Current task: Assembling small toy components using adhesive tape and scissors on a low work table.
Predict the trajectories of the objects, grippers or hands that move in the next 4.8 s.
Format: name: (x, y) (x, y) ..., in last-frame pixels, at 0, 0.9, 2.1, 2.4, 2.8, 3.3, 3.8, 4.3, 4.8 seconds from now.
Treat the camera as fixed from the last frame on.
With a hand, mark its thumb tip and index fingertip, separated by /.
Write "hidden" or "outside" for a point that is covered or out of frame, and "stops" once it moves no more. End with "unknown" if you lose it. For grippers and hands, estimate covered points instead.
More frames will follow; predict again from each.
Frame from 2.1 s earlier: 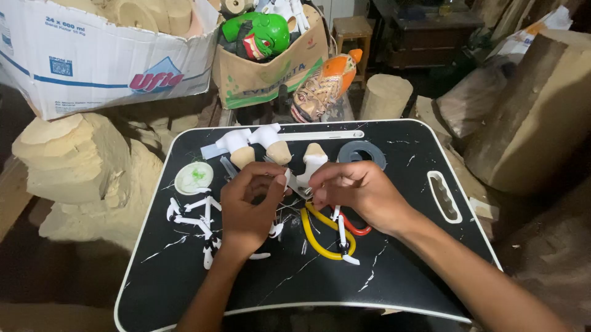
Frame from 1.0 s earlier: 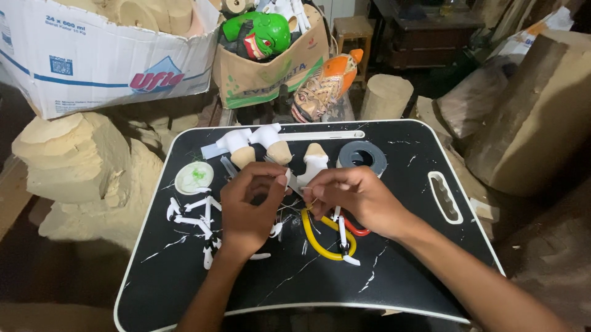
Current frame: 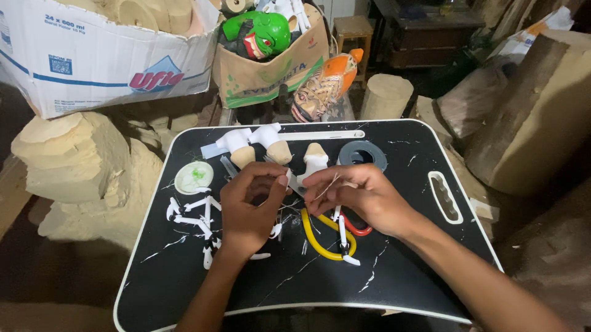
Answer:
white jointed puppet arm with string: (289, 183) (281, 182) (299, 213) (298, 211) (298, 206) (300, 200) stops
left hand: (282, 176)/(284, 173) (275, 172)/(275, 171) (275, 175)/(281, 171) (263, 171)/(270, 168) (258, 168)/(265, 166) (250, 168)/(255, 164) (258, 169)/(258, 165) (262, 171)/(262, 165) (266, 173)/(268, 167)
right hand: (330, 191)/(310, 179) (325, 182)/(312, 169) (313, 199)/(309, 181) (314, 197)/(309, 179) (314, 198)/(311, 184) (324, 190)/(318, 173) (326, 185)/(326, 172) (333, 180)/(326, 165) (346, 156)/(340, 148)

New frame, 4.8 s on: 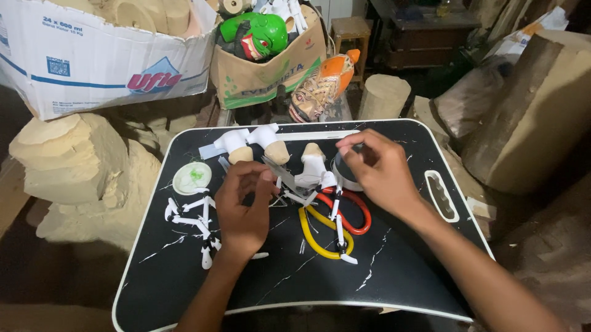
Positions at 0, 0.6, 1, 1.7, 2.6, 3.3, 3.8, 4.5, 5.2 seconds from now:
white puppet torso with wooden base: (313, 164) (313, 164) (313, 164) (304, 166) (272, 178) (273, 181) (276, 181) (280, 187) (272, 186)
white jointed puppet arm with string: (300, 198) (303, 200) (303, 199) (309, 198) (313, 194) (308, 191) (307, 192) (308, 193) (300, 192)
white jointed puppet arm with black joints: (339, 231) (339, 231) (339, 231) (339, 231) (303, 186) (295, 189) (298, 188) (302, 196) (294, 200)
left hand: (265, 172)/(266, 167) (301, 186)/(303, 181) (290, 176)/(292, 169) (299, 184)/(299, 170) (249, 168)/(249, 159) (249, 167)/(256, 155) (254, 163)/(267, 150) (253, 160)/(278, 152) (240, 161)/(258, 155)
right hand: (345, 155)/(338, 147) (308, 196)/(300, 189) (317, 183)/(309, 177) (325, 169)/(319, 158) (329, 165)/(325, 157) (342, 165)/(334, 159) (342, 174)/(335, 171) (325, 191)/(316, 189) (318, 189)/(309, 177)

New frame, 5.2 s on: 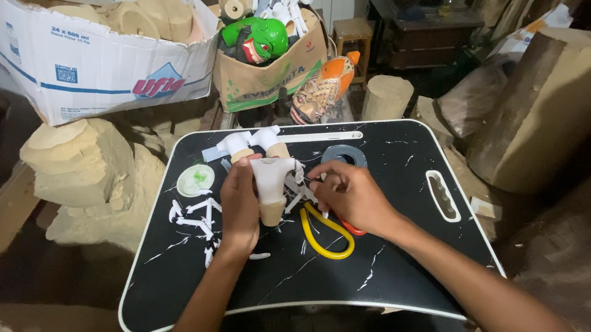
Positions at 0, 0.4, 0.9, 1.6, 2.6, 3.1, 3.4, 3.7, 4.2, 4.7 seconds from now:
white puppet torso with wooden base: (272, 187) (275, 188) (274, 190) (287, 191) (263, 187) (243, 183) (228, 172) (258, 178) (268, 181) (269, 180)
white jointed puppet arm with string: (299, 193) (300, 189) (299, 190) (304, 197) (313, 182) (303, 203) stops
white jointed puppet arm with black joints: (293, 200) hidden hidden hidden (290, 186) (282, 177) (270, 171) hidden hidden hidden
left hand: (240, 162)/(257, 157) (245, 159)/(263, 155) (247, 160)/(268, 156) (287, 177)/(281, 162) (244, 161)/(245, 154) (219, 166)/(213, 156) (242, 176)/(200, 155) (282, 170)/(250, 150) (294, 175)/(275, 161) (295, 177)/(275, 163)
right hand: (317, 189)/(308, 178) (309, 200)/(295, 179) (311, 204)/(302, 189) (313, 195)/(306, 188) (329, 172)/(323, 155) (341, 154)/(333, 146) (338, 157)/(328, 149) (332, 164)/(321, 157) (327, 169)/(318, 149) (328, 170)/(319, 152)

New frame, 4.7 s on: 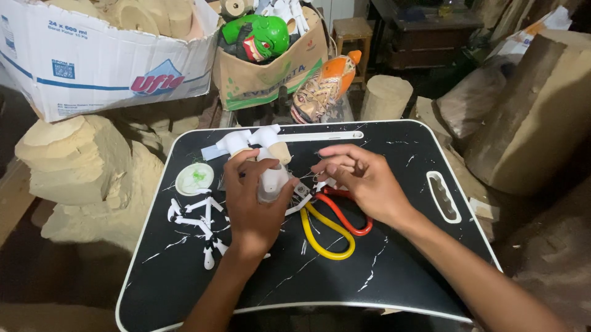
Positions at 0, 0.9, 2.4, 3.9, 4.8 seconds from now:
white puppet torso with wooden base: (271, 179) (281, 186) (287, 190) (284, 187) (288, 181)
left hand: (297, 175)/(277, 162) (297, 187)/(285, 169) (307, 194)/(306, 184) (306, 185)/(298, 173) (299, 189)/(291, 162)
right hand: (329, 169)/(320, 151) (325, 177)/(318, 144) (314, 191)/(307, 191) (330, 177)/(324, 173) (315, 190)/(315, 187)

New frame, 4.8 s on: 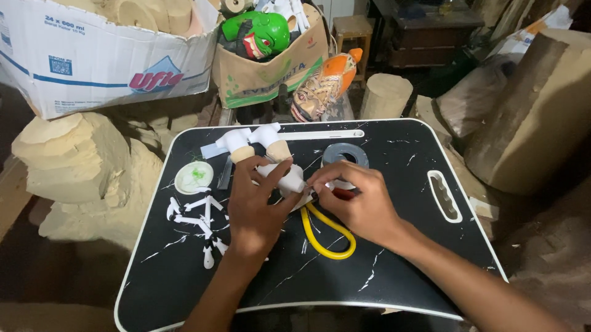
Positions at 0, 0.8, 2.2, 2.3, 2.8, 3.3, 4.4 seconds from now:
right hand: (315, 189)/(314, 186) (313, 187)/(311, 185) (310, 188)/(314, 187) (310, 186)/(313, 187) (311, 185)/(314, 182) (310, 187)/(311, 187) (305, 192)/(304, 172)

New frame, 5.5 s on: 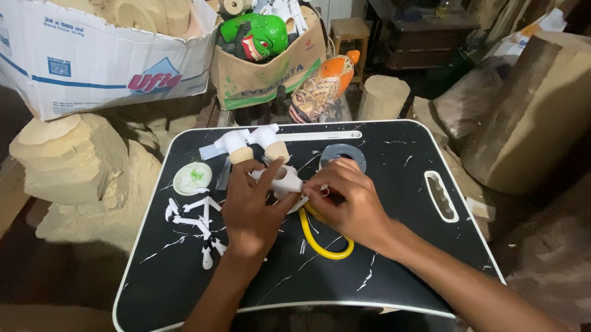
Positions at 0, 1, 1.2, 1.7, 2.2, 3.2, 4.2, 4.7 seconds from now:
white jointed puppet arm with string: (299, 204) (312, 194) (302, 204) (295, 209) stops
left hand: (297, 185)/(282, 161) (302, 191)/(284, 174) (301, 191)/(285, 176) (287, 190)/(288, 188) (283, 192)/(280, 189) (277, 184)/(278, 190) (274, 165)/(280, 167) (264, 164)/(272, 160)
right hand: (304, 189)/(307, 187) (298, 199)/(302, 173) (299, 195)/(299, 176) (303, 194)/(301, 177) (301, 196)/(299, 178) (299, 197)/(297, 179) (304, 192)/(302, 175) (305, 191)/(302, 175)

